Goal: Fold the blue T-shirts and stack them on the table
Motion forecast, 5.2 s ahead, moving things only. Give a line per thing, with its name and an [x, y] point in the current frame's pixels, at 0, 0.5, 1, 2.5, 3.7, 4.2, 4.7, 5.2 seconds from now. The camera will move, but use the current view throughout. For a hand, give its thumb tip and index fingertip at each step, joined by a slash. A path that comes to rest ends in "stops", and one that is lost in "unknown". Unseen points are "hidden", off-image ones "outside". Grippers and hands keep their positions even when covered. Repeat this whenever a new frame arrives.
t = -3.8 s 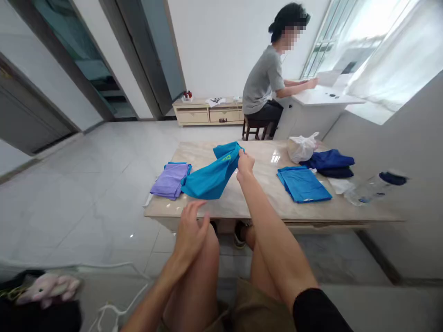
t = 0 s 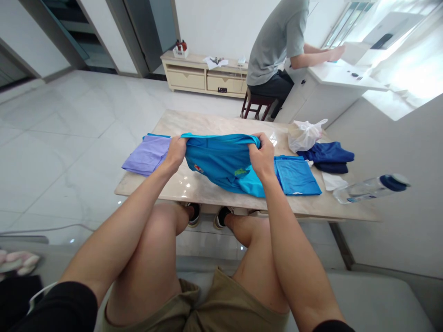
turquoise printed T-shirt: [221, 162] [213, 170] [222, 166] [195, 248] [200, 225] [213, 186] [218, 174] [215, 180]
left hand: [188, 136]/[185, 142] [174, 131]/[173, 139] [157, 155]/[148, 153] [81, 243]/[90, 237] outside/[9, 184] [108, 146]/[90, 162] [198, 158]/[195, 150] [195, 170]/[191, 160]
right hand: [250, 142]/[248, 141] [229, 156]/[239, 162] unknown

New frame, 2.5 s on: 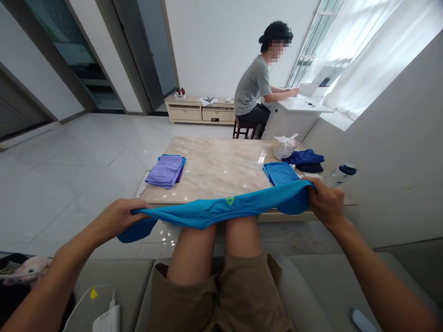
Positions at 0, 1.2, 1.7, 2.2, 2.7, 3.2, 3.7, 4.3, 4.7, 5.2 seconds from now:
turquoise printed T-shirt: [220, 209] [224, 185] [225, 176] [222, 179] [221, 185] [222, 183] [223, 181] [222, 170] [223, 173] [222, 176]
left hand: [151, 209]/[150, 212] [114, 170]/[116, 174] [155, 157]/[144, 167] [205, 169]/[202, 163] [203, 178]/[199, 172] [206, 167]/[203, 161] [206, 153]/[202, 148] [207, 171]/[205, 164] [206, 184]/[204, 177] [202, 198]/[200, 189]
right hand: [307, 180]/[301, 179] [332, 165]/[325, 164] [298, 160]/[301, 168] [240, 169]/[243, 163] [238, 180]/[241, 174] [240, 169]/[243, 164] [236, 154]/[240, 150] [238, 173]/[239, 166] [241, 188]/[243, 180] [243, 200]/[244, 193]

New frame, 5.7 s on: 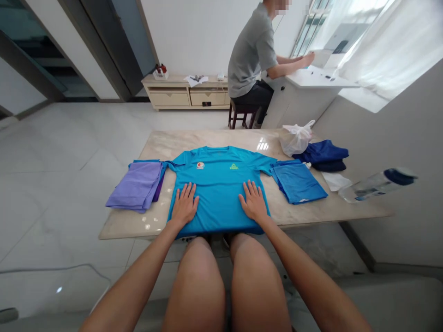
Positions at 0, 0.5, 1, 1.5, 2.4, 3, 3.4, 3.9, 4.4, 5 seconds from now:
left hand: [198, 195]/[196, 183] [198, 199]/[194, 187] [195, 218]/[193, 208] [209, 172]/[208, 166] [194, 207]/[194, 194] [191, 205]/[193, 195] [190, 205]/[194, 194] [193, 209]/[193, 195] stops
right hand: [240, 193]/[243, 181] [241, 193]/[245, 182] [246, 213]/[247, 203] [228, 169]/[227, 164] [241, 205]/[245, 192] [270, 183]/[267, 180] [263, 171]/[272, 170] [265, 171]/[270, 172] [276, 166]/[280, 167] [260, 159]/[263, 160]

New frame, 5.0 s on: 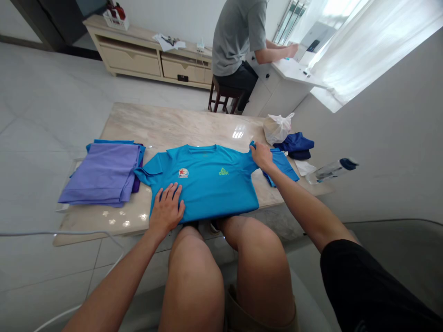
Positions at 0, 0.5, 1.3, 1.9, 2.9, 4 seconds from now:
left hand: [182, 201]/[183, 186] [182, 201]/[183, 186] [189, 204]/[191, 190] [158, 172]/[157, 172] [195, 178]/[196, 167] [198, 176]/[199, 164]
right hand: [249, 148]/[251, 149] [236, 139]/[233, 142] [226, 174]/[225, 164] [226, 174]/[225, 163] [226, 173]/[226, 163] [229, 181]/[223, 171]

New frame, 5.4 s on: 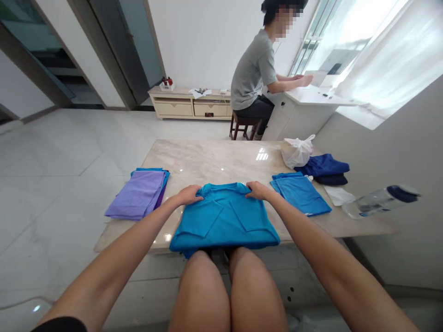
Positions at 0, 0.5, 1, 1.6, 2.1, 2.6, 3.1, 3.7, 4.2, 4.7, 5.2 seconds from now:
turquoise printed T-shirt: [225, 218] [221, 216] [215, 187] [214, 195] [213, 200] stops
left hand: [203, 200]/[202, 196] [192, 189]/[193, 187] [192, 137]/[185, 139] [171, 207]/[180, 205] [195, 264]/[202, 262] [200, 281]/[205, 277] [205, 274]/[202, 285] [202, 274]/[200, 283] [200, 272]/[199, 280] [191, 279]/[193, 282] [193, 249]/[196, 252]
right hand: [247, 198]/[247, 193] [249, 187]/[246, 183] [245, 142]/[243, 143] [254, 204]/[247, 204] [257, 236]/[247, 235] [245, 281]/[240, 263] [247, 274]/[240, 263] [249, 275]/[241, 264] [251, 275]/[241, 267] [258, 279]/[247, 266] [261, 221]/[260, 224]

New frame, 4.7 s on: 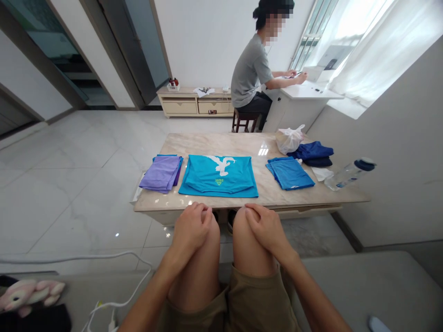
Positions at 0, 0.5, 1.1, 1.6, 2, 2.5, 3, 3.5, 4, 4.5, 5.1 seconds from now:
turquoise printed T-shirt: [219, 175] [219, 175] [219, 175] [219, 176] [217, 176] [233, 186] [224, 183] [222, 187] stops
left hand: [207, 208]/[208, 213] [207, 195]/[209, 200] [229, 193]/[232, 194] [259, 190]/[248, 183] [250, 188]/[249, 186] [269, 196]/[267, 200] [243, 188]/[242, 192] [210, 188]/[208, 194] [206, 190]/[203, 192] [207, 190]/[203, 193] [202, 190]/[200, 194]
right hand: [249, 209]/[243, 207] [256, 190]/[256, 193] [251, 154]/[251, 157] [264, 169]/[262, 172] [264, 175]/[262, 177] unknown

